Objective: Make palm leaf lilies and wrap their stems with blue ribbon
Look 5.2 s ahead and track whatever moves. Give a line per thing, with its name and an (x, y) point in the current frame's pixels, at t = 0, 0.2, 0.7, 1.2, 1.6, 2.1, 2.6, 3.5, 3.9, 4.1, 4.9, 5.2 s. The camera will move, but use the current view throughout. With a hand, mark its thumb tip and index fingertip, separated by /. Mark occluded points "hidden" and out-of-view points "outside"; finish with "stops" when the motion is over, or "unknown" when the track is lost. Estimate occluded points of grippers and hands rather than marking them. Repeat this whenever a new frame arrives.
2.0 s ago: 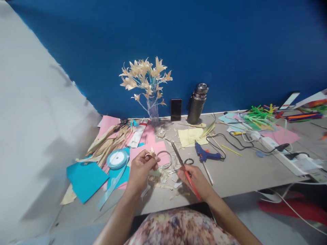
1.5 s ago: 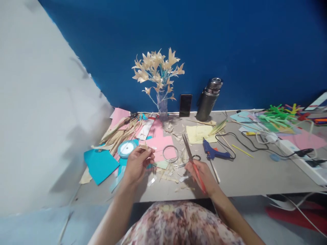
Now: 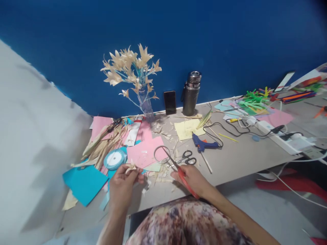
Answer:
red-handled scissors: (181, 174) (178, 172) (215, 161) (226, 147) (231, 151) stops
palm leaf lily on wire stem: (131, 167) (129, 169) (128, 165) (154, 153) (160, 148) (150, 151) (144, 151) (146, 152) (149, 152) (149, 151) (155, 159) (152, 159)
left hand: (140, 167)/(135, 170) (139, 168)/(133, 171) (137, 164)/(133, 167) (163, 154)/(159, 156) (169, 151)/(165, 152) (155, 153)/(156, 153) (146, 153)/(149, 150) (150, 156)/(155, 155) (154, 158)/(156, 160) (155, 158)/(157, 159) (156, 160)/(159, 168) (155, 159)/(159, 163)
right hand: (173, 174)/(184, 180) (171, 173)/(180, 178) (210, 160)/(214, 162) (231, 146)/(232, 147) (184, 149)/(181, 144) (175, 151)/(174, 150) (159, 165)/(157, 168) (158, 164)/(157, 169) (159, 163)/(160, 170) (158, 162)/(160, 169) (158, 161)/(158, 164) (160, 162)/(160, 166)

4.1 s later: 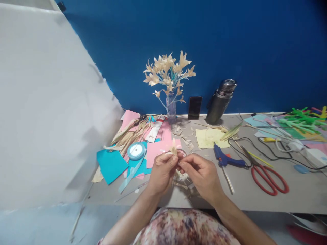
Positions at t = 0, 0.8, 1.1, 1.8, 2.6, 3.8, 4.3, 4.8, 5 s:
palm leaf lily on wire stem: (174, 150) (178, 159) (175, 158) (175, 155) (174, 157) (176, 165) (175, 166) (177, 168) (176, 168)
left hand: (180, 158)/(181, 159) (180, 160)/(182, 168) (179, 158)/(182, 164) (177, 160)/(175, 169) (177, 163)/(175, 170) (177, 168)/(178, 175) (177, 169)/(179, 178) (180, 171)/(179, 180) (182, 171)/(181, 176)
right hand: (181, 162)/(181, 169) (181, 161)/(180, 165) (182, 162)/(181, 167) (180, 166)/(178, 170) (182, 172)/(182, 177) (188, 174)/(183, 179) (188, 176)/(183, 181) (187, 175)/(182, 182) (186, 173)/(181, 178)

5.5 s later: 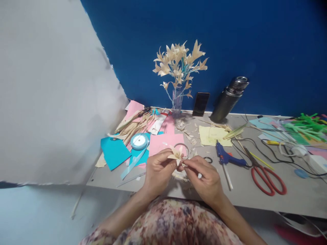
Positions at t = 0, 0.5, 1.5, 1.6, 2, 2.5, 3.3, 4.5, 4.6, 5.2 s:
palm leaf lily on wire stem: (177, 157) (180, 156) (183, 160) (184, 160) (180, 162) (174, 160) (171, 145) (179, 155) (179, 155) (175, 156)
left hand: (181, 160)/(183, 165) (179, 162)/(183, 170) (182, 164)/(189, 165) (182, 164)/(187, 166) (182, 166)/(182, 175) (183, 172)/(184, 169) (178, 149)/(179, 151) (185, 157)/(184, 167) (184, 156)/(183, 167) (186, 157)/(184, 158)
right hand: (189, 166)/(181, 163) (191, 167)/(182, 160) (188, 163)/(187, 166) (188, 164)/(187, 166) (188, 170)/(185, 172) (187, 181)/(183, 184) (185, 160)/(180, 161) (186, 161)/(183, 163) (185, 161)/(182, 164) (186, 165)/(180, 162)

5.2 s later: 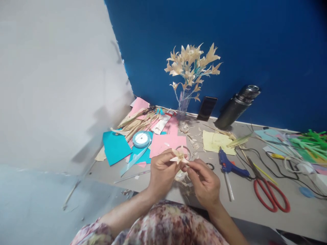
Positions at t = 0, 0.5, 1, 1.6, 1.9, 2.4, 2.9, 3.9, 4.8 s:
palm leaf lily on wire stem: (179, 158) (182, 158) (183, 160) (185, 160) (185, 161) (192, 151) (180, 155) (192, 153) (187, 120)
left hand: (192, 160)/(189, 161) (194, 163)/(192, 165) (196, 162)/(193, 169) (196, 166)/(194, 177) (195, 165)/(192, 176) (196, 164)/(195, 163) (190, 166)/(186, 166) (199, 165)/(197, 166) (183, 138)/(184, 138)
right hand: (189, 168)/(184, 165) (192, 168)/(187, 166) (192, 168)/(188, 171) (193, 169)/(191, 175) (192, 167)/(189, 176) (192, 162)/(190, 166) (185, 178)/(184, 177) (194, 175)/(192, 176) (188, 140)/(186, 142)

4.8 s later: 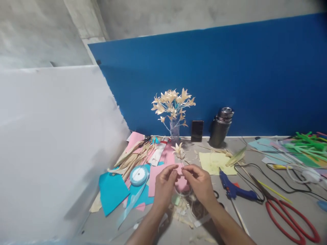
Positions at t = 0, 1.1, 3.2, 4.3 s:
palm leaf lily on wire stem: (178, 150) (186, 197) (181, 159) (193, 184)
left hand: (177, 170)/(179, 169) (186, 210)/(185, 206) unknown
right hand: (183, 171)/(181, 172) (192, 217)/(188, 216) (185, 203)/(184, 207) (188, 201)/(187, 206)

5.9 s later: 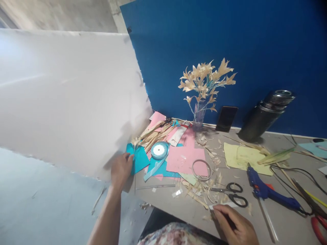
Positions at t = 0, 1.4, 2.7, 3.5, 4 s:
light blue ribbon spool: (159, 150) (202, 172) (175, 160) (175, 157) (176, 157)
left hand: (132, 154)/(132, 156) (187, 179)/(206, 153) (166, 170)/(182, 152) (178, 165)/(183, 146) (176, 143)/(179, 145)
right hand: (217, 212)/(214, 212) (220, 186)/(215, 161) (218, 155)/(215, 161) (219, 154)/(215, 161) (230, 176)/(231, 184)

